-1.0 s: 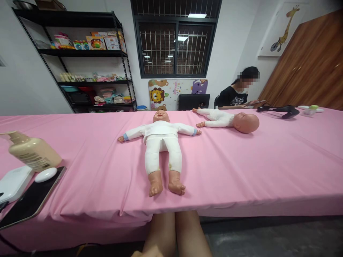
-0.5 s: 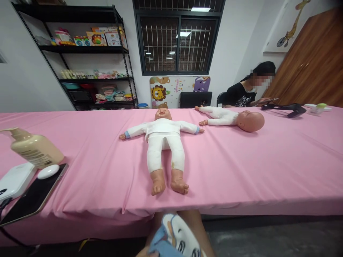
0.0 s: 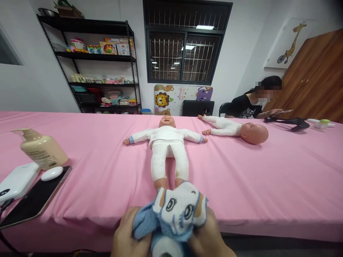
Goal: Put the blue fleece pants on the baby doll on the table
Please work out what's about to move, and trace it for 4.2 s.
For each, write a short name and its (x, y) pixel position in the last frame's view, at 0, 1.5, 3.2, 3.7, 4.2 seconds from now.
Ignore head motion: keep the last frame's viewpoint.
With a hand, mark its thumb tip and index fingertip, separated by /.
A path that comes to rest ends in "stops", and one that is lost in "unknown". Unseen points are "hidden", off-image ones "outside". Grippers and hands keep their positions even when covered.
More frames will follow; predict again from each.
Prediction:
blue fleece pants: (169, 221) (166, 169) (167, 166) (169, 158) (168, 160)
right hand: (178, 218)/(172, 205) (166, 144)/(161, 146) (175, 138)/(171, 142) (190, 133)/(188, 131) (187, 133)/(183, 132)

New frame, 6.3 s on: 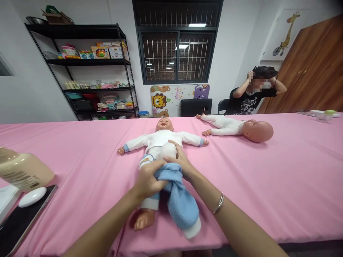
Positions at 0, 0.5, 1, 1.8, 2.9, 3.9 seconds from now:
blue fleece pants: (171, 191) (160, 168) (169, 165) (171, 174) (171, 174) (168, 168)
left hand: (167, 174)/(170, 172) (162, 146)/(161, 146) (167, 161)/(164, 149) (163, 159)/(174, 158) (152, 155)/(152, 156) (156, 146)/(159, 147)
right hand: (164, 156)/(169, 141) (169, 152)/(165, 152) unknown

